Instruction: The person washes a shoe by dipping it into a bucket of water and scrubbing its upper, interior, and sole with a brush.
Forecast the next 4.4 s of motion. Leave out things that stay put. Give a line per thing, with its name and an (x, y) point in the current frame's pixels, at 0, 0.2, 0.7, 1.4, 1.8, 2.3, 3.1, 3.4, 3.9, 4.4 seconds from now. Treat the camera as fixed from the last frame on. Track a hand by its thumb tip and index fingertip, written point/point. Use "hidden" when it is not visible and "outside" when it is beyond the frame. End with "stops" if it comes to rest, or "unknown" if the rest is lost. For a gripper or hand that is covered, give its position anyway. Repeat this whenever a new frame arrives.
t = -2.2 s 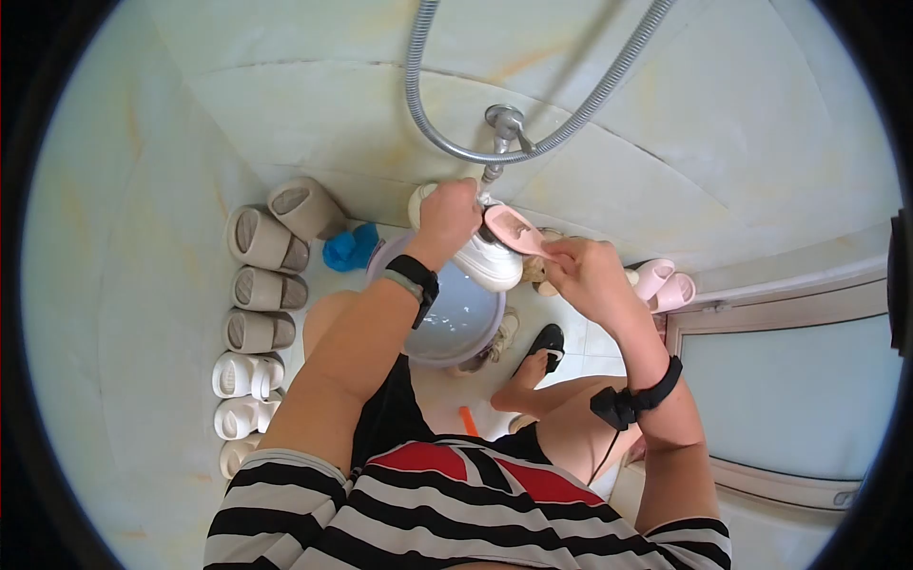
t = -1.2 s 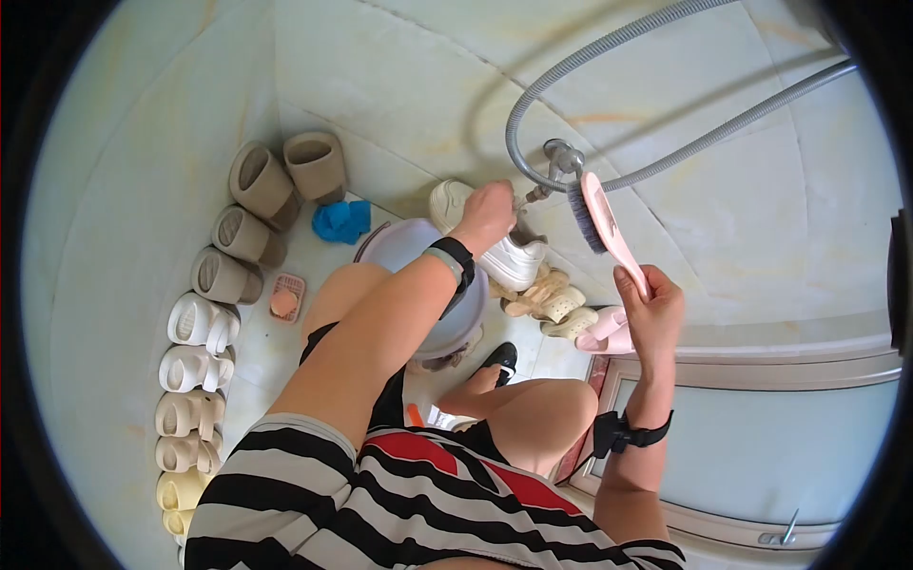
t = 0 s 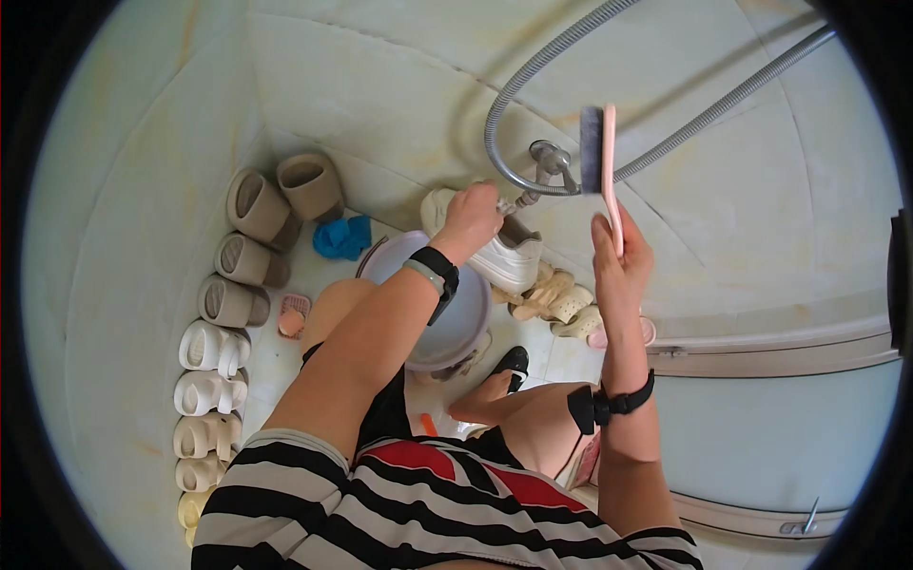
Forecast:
white sneaker: (489, 245) (488, 248) (485, 249) (483, 248) (483, 248) (478, 261) (477, 262) (489, 262) stops
pink scrub brush: (606, 174) (573, 150) (571, 144) (573, 146) (573, 143) (547, 257) hidden hidden (524, 287) (521, 277)
left hand: (495, 207)/(489, 198) (493, 207)/(486, 197) (489, 206)/(481, 195) (487, 205)/(480, 195) (487, 204)/(480, 195) (483, 211)/(480, 203) (517, 248)/(513, 229) (457, 189)/(448, 193) (440, 205)/(490, 211) (462, 213)/(496, 216)
right hand: (597, 220)/(601, 202) (577, 189)/(583, 177) (577, 181)/(578, 190) (579, 181)/(579, 200) (569, 180)/(568, 188) (562, 288)/(568, 266) (508, 264)/(506, 271) (526, 276)/(527, 278) (548, 299)/(536, 288) (531, 278)/(527, 272)

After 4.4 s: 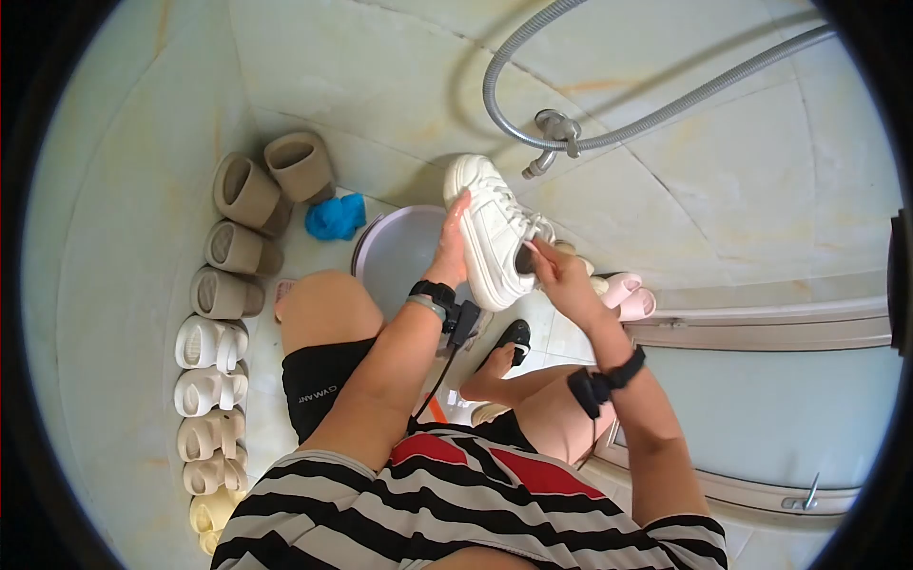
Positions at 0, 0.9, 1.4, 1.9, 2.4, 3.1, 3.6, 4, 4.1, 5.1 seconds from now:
white sneaker: (491, 234) (484, 226) (473, 223) (489, 234) (489, 231) (490, 226) (492, 230) (479, 220) (486, 219) (466, 237)
pink scrub brush: (528, 251) (522, 262) (519, 269) (525, 259) (530, 249) hidden hidden (521, 269) (526, 273) (469, 254)
left hand: (464, 186)/(498, 188) (465, 186)/(484, 191) (455, 186)/(480, 186) (473, 198)/(490, 198) unknown
right hand: (538, 252)/(533, 246) (509, 228)/(504, 221) (549, 281)/(535, 274) (524, 246)/(523, 237) (556, 276)/(542, 243) (514, 231)/(506, 227) (520, 236)/(515, 228) (546, 296)/(537, 265) (556, 300)/(547, 271) (460, 256)/(441, 261)

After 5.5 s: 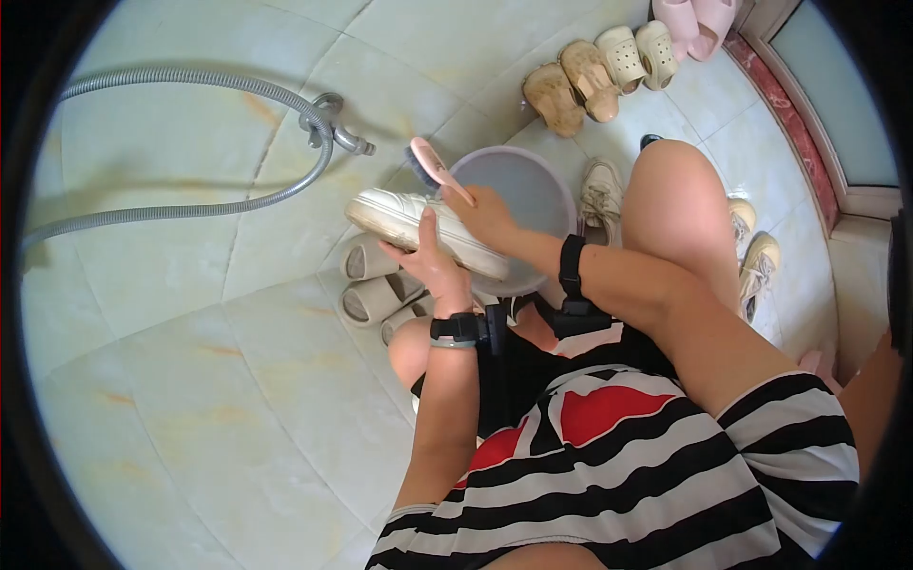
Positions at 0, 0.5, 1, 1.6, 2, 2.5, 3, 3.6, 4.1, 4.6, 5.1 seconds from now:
white sneaker: (425, 231) (423, 231) (410, 231) (414, 206) (396, 211) (428, 207) (471, 210) (413, 218) (387, 224) stops
pink scrub brush: (439, 172) (432, 173) (454, 148) (278, 237) (284, 196) (362, 119) (382, 134) (331, 167) (291, 168) (273, 208) (428, 259)
left hand: (430, 208)/(387, 221) (431, 214)/(393, 217) (374, 231)/(387, 206) (359, 233)/(374, 180) (357, 233)/(375, 186) (382, 210)/(401, 180) (437, 192)/(443, 186) (376, 232)/(392, 208) (359, 243)/(370, 214) (356, 246)/(367, 212) (359, 249)/(384, 209)
right hand: (445, 190)/(457, 211) (440, 194)/(459, 218) (456, 181)/(464, 187) (301, 213)/(258, 199) (312, 178)/(274, 169) (388, 142)/(354, 116) (409, 155)/(377, 124) (364, 164)/(313, 142) (329, 169)/(292, 132) (309, 215)/(283, 184) (462, 263)/(413, 239)

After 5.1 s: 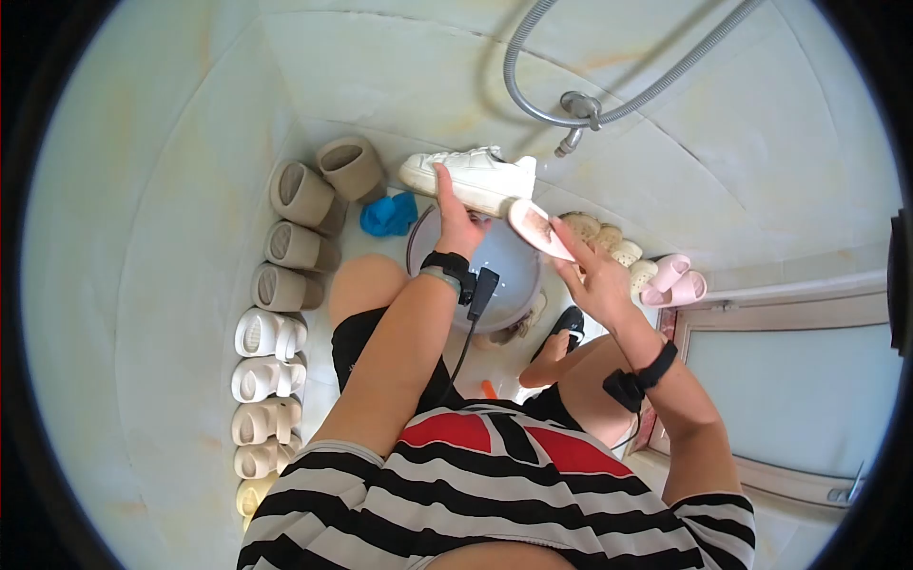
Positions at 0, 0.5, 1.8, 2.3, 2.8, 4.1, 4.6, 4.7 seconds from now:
white sneaker: (471, 181) (468, 199) (515, 207) (521, 206) (519, 199) (524, 197) (515, 198) (513, 197)
pink scrub brush: (544, 234) (551, 229) (585, 204) (585, 107) (619, 161) (586, 94) (601, 98) (605, 100)
left hand: (440, 162)/(469, 167) (505, 207)/(427, 196) (514, 245)/(481, 185) (519, 243)/(487, 177) (517, 238)/(483, 166) (502, 237)/(481, 184) (496, 235)/(474, 181) (494, 235)/(472, 181)
right hand: (559, 258)/(562, 217) (564, 251)/(563, 228) (597, 227)/(600, 199) (591, 133)/(606, 120) (581, 178)/(594, 167) (596, 125)/(596, 110) (605, 129)/(604, 121) (608, 131)/(607, 121)

